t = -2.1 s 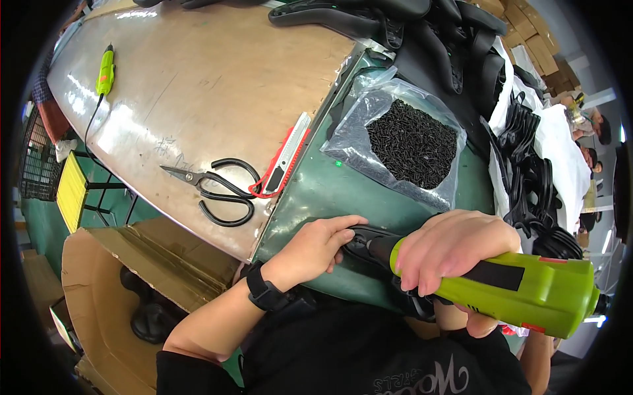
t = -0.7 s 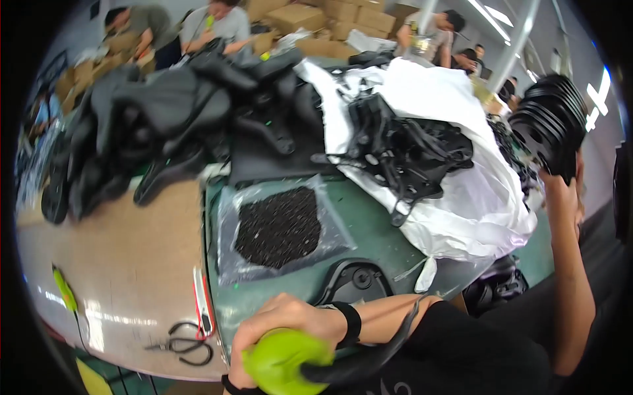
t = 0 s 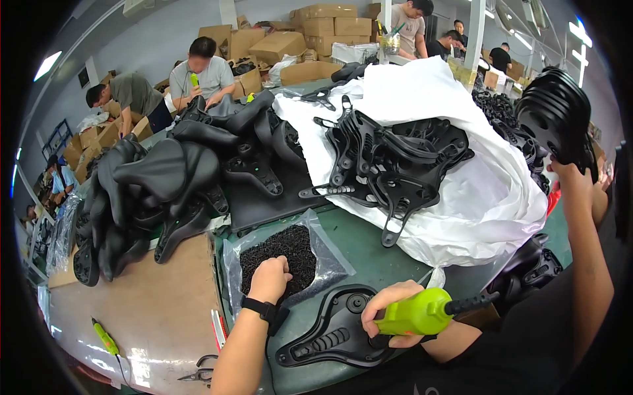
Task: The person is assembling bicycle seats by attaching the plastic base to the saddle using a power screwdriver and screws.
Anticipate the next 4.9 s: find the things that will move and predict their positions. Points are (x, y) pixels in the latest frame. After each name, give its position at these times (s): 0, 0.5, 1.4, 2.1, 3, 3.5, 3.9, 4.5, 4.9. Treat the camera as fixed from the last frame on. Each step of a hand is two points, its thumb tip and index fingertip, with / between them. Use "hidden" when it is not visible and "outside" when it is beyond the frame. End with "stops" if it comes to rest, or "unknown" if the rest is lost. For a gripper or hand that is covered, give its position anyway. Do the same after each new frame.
green power screwdriver: (413, 314) (441, 277) (422, 318) (442, 278) (438, 262) (427, 281) (420, 285) (417, 274) (455, 283)
black bicycle saddle with base: (341, 331) (341, 331) (341, 331) (341, 331) (342, 320) (340, 318) (335, 317) (336, 319) (341, 322)
left hand: (287, 275)/(281, 267) (295, 291)/(297, 291) (338, 315)/(345, 324) (272, 290)/(267, 287) (358, 337)/(372, 307) (362, 333)/(369, 310) (362, 333)/(370, 308) (362, 333)/(371, 308) (360, 322)/(370, 313)
right hand: (382, 347)/(367, 320) (435, 307)/(403, 283) (453, 342)/(421, 317) (445, 309)/(414, 271) (451, 296)/(416, 257) (407, 306)/(386, 288) (409, 321)/(382, 290) (419, 311)/(384, 282) (480, 320)/(436, 296)

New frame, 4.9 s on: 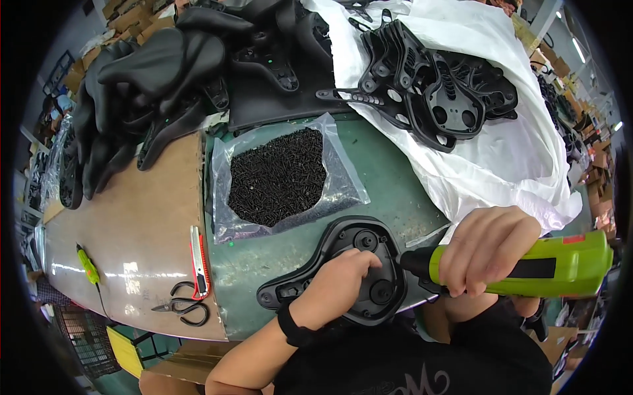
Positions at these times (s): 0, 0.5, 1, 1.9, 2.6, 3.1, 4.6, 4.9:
green power screwdriver: (514, 267) (459, 261) (445, 280) (509, 254) (500, 319) (504, 306) (493, 328) (497, 275)
left hand: (362, 269)/(376, 260) (304, 192)/(298, 182) (267, 172)/(268, 178) (360, 272)/(363, 281) (367, 268)/(367, 277) (352, 276)/(351, 276) (348, 267)/(352, 279) (353, 273)/(358, 288)
right hand: (522, 324)/(494, 278) (424, 305)/(407, 263) (402, 312)/(398, 280) (564, 260)/(534, 224) (518, 368)/(502, 333) (489, 350)/(468, 308) (464, 363)/(445, 325) (553, 299)/(530, 255)

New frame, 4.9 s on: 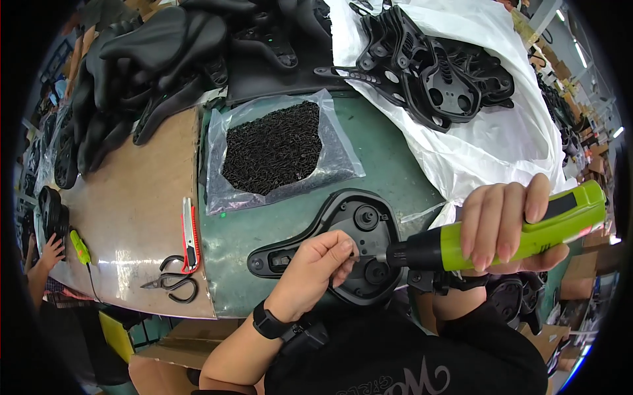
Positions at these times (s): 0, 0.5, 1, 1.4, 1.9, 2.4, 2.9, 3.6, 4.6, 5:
green power screwdriver: (504, 235) (487, 233) (484, 228) (469, 224) (445, 204) (416, 200) (437, 224) (448, 220) (511, 236) (485, 244)
left hand: (350, 241)/(355, 258) (344, 234)/(350, 251) (344, 237)/(351, 253) (353, 251)/(353, 257) (358, 262)/(357, 259) (357, 264)/(356, 258) (276, 175)/(269, 166) (279, 159)/(281, 155) (310, 230)/(314, 255) (322, 241)/(333, 265)
right hand: (563, 264)/(538, 211) (542, 271)/(509, 213) (517, 294)/(483, 217) (474, 289)/(437, 214) (428, 286)/(379, 215) (363, 268)/(346, 205) (431, 267)/(398, 209) (436, 264)/(403, 207) (583, 243)/(558, 201) (557, 265)/(516, 212)

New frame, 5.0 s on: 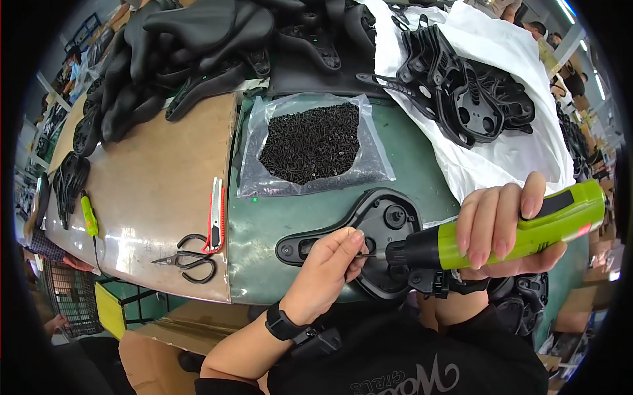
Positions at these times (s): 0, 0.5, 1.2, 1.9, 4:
green power screwdriver: (509, 233) (503, 247) (500, 296) (456, 346) hidden
black bicycle saddle with base: (366, 242) (366, 242) (367, 242) (368, 243) (123, 387)
left hand: (358, 231)/(364, 255) (355, 229)/(362, 251) (342, 226)/(344, 197) (350, 230)/(348, 205) (128, 381)/(114, 349)
right hand: (566, 254)/(535, 205) (550, 289)/(527, 234) (499, 348)/(466, 302) (414, 348)/(407, 338) unknown

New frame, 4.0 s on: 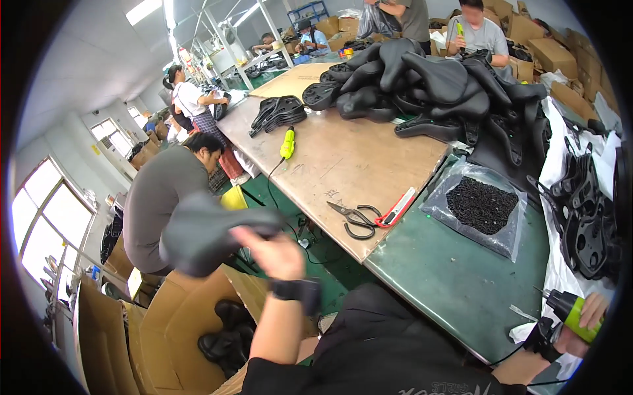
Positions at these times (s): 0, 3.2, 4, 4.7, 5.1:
green power screwdriver: hidden (546, 272) (525, 290) (533, 306) (539, 305)
black padded bicycle saddle: hidden hidden (550, 132) (537, 125) (537, 130)
black plastic saddle base with holes: hidden hidden (562, 213) (526, 199) (500, 190)
left hand: (232, 234)/(245, 215) (177, 171)/(182, 163) (560, 201)/(560, 194) (530, 141)/(520, 133) (524, 116)/(517, 103)

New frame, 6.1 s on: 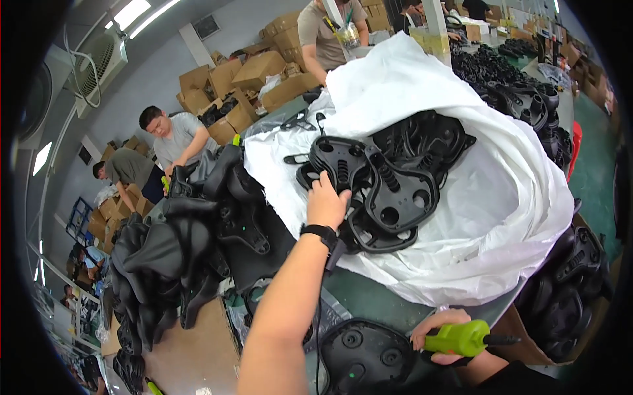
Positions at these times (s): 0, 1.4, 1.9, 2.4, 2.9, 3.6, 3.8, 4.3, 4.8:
green power screwdriver: (453, 339) (445, 321) (440, 322) (464, 389) hidden hidden hidden hidden outside
black padded bicycle saddle: (364, 360) (354, 364) (351, 366) (343, 392) stops
black plastic saddle base with ribs: (339, 163) (356, 362) (354, 364) (343, 393) stops
left hand: (346, 193)/(323, 172) outside/(336, 389) (353, 390)/(345, 367) (299, 348)/(298, 340) (288, 339)/(272, 332) (290, 339)/(283, 337) (287, 339)/(283, 338) (281, 335)/(278, 332) (291, 340)/(283, 337)
right hand: (424, 361)/(419, 338) (429, 339)/(422, 308) (425, 339)/(421, 307) outside/(488, 366) unknown

